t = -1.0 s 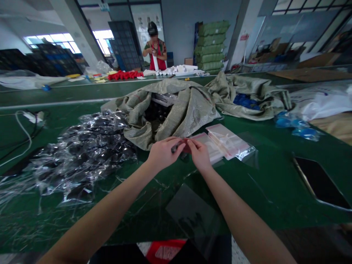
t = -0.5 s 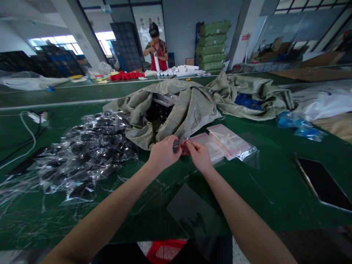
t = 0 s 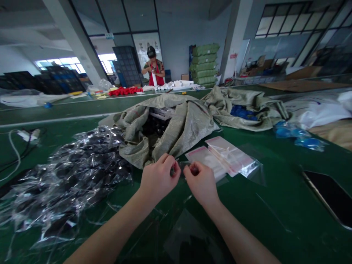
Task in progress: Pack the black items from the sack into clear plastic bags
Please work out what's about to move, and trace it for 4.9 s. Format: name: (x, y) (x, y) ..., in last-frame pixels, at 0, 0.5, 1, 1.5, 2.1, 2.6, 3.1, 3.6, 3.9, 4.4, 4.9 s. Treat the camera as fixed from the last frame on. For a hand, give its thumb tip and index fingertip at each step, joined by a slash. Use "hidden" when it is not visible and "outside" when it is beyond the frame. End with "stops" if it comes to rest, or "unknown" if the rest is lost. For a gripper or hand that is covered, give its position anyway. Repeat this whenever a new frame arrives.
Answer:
clear plastic bag: (182, 168) (180, 162) (144, 145) (160, 151) (155, 151) (156, 146) (159, 149) (163, 150) (161, 151) (167, 154) (166, 152)
black rounded plastic item: (185, 176) (185, 176) (182, 170) (187, 159) (179, 163) (179, 161) (181, 160) (184, 155) (181, 158) (177, 163) (180, 162)
left hand: (175, 164)/(172, 169) (171, 163)/(167, 169) (156, 156)/(154, 161) (166, 160)/(165, 162) (170, 159)/(168, 161) (172, 161)/(170, 162) (172, 161)/(170, 163) (166, 159)/(164, 160) (170, 163)/(170, 164) (170, 158)/(167, 164) (175, 164)/(173, 166)
right hand: (186, 167)/(191, 177) (184, 172)/(191, 181) (183, 163)/(186, 166) (183, 167)/(185, 152) (179, 171)/(179, 157) (180, 168)/(178, 155) (179, 166)/(179, 154) (186, 160)/(185, 153) (184, 165)/(181, 156) (178, 171)/(177, 157) (179, 169)/(179, 158)

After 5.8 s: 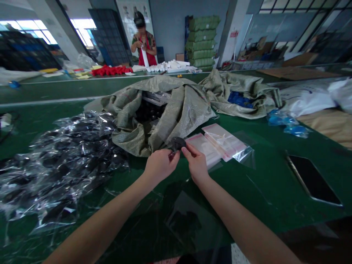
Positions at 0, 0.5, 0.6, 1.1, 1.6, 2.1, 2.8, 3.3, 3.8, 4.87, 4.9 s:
clear plastic bag: (172, 144) (173, 142) (174, 143) (173, 142) (178, 142) (176, 144) (175, 147) (169, 143) (164, 140) (160, 146) (160, 146)
black rounded plastic item: (178, 144) (180, 144) (180, 145) (178, 147) (180, 144) (179, 148) (174, 149) hidden hidden (159, 153) (159, 152)
left hand: (178, 152)/(171, 162) (183, 157)/(180, 167) (181, 156)/(176, 168) (173, 150)/(171, 152) (182, 158)/(173, 166) (180, 154)/(172, 160) (172, 150)/(170, 153) (164, 144)/(165, 150) (156, 139)/(158, 143) (152, 140)/(153, 144) (152, 140)/(153, 145)
right hand: (182, 148)/(182, 142) (181, 150)/(184, 140) (181, 150)/(184, 140) (180, 153)/(179, 142) (183, 150)/(186, 141) (181, 152)/(182, 143) (179, 155)/(175, 145) (179, 138)/(178, 121) (170, 137)/(170, 125) (168, 138)/(164, 131) (167, 138)/(164, 131)

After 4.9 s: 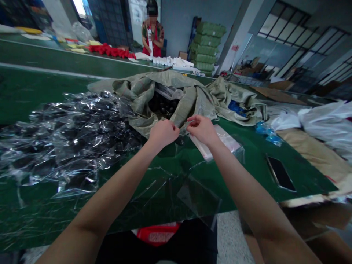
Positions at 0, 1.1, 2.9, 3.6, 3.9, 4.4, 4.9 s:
clear plastic bag: (181, 134) (174, 145) (185, 139) (185, 144) (186, 145) (187, 146) (188, 141)
black rounded plastic item: (179, 139) (172, 149) (181, 142) (184, 147) (186, 147) (187, 147) (187, 143)
left hand: (176, 128)/(173, 133) (178, 134)/(173, 140) (183, 136)/(177, 136) (185, 138)/(181, 138) (189, 137)/(185, 138) (186, 135)/(181, 137) unknown
right hand: (190, 129)/(187, 122) (188, 141)/(188, 143) (196, 143)/(198, 143) (194, 142)/(194, 143) (195, 142)/(195, 144) (199, 142)/(199, 144) (199, 141)/(197, 142)

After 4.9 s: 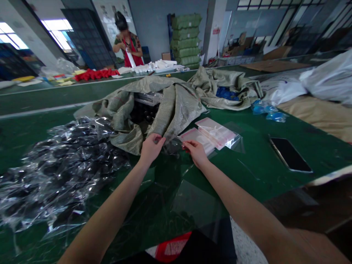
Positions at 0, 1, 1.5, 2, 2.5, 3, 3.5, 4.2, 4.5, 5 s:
clear plastic bag: (173, 146) (180, 151) (179, 152) (180, 152) (180, 148) (180, 150) (179, 150) (178, 151) (176, 149) (173, 149)
black rounded plastic item: (172, 148) (180, 154) (179, 155) (180, 155) (181, 150) (181, 153) (180, 153) (179, 154) (178, 155) (174, 154)

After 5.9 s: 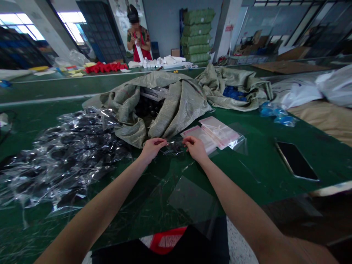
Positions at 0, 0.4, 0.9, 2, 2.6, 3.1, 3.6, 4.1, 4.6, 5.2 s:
clear plastic bag: (174, 148) (174, 147) (174, 147) (174, 146) (172, 147) (173, 147) (173, 147) (172, 147) (115, 132) (95, 115)
black rounded plastic item: (175, 149) (175, 148) (175, 148) (175, 147) (174, 148) (173, 148) (174, 148) (172, 148) (115, 133) (97, 118)
left hand: (168, 142)/(167, 142) (167, 142)/(167, 141) (167, 144)/(167, 142) (164, 144)/(166, 144) (163, 144)/(165, 144) (167, 146)/(166, 143) (171, 149)/(167, 148) (168, 149)/(166, 147) (120, 130)/(119, 134) (103, 118)/(86, 110)
right hand: (185, 142)/(183, 141) (183, 140)/(183, 140) (184, 143)/(183, 142) (186, 136)/(186, 138) (181, 147)/(183, 139) (180, 148)/(181, 142) (179, 148)/(180, 143) (177, 148)/(178, 145) (177, 147)/(177, 144) (185, 141)/(184, 142)

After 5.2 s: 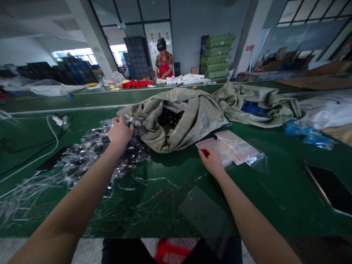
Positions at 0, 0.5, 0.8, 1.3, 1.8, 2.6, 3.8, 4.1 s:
black rounded plastic item: hidden hidden hidden (182, 145) (155, 155) stops
clear plastic bag: (213, 152) (213, 152) (213, 152) (210, 152) (198, 163) (168, 136) (172, 137) (172, 137)
left hand: (134, 125)/(123, 118) (165, 123)/(164, 123) unknown
right hand: (200, 151)/(199, 152) (209, 155)/(211, 156) (213, 153)/(212, 155) (211, 147)/(212, 151) (194, 151)/(192, 153) (162, 129)/(163, 131) (174, 131)/(176, 136) (172, 130)/(175, 137)

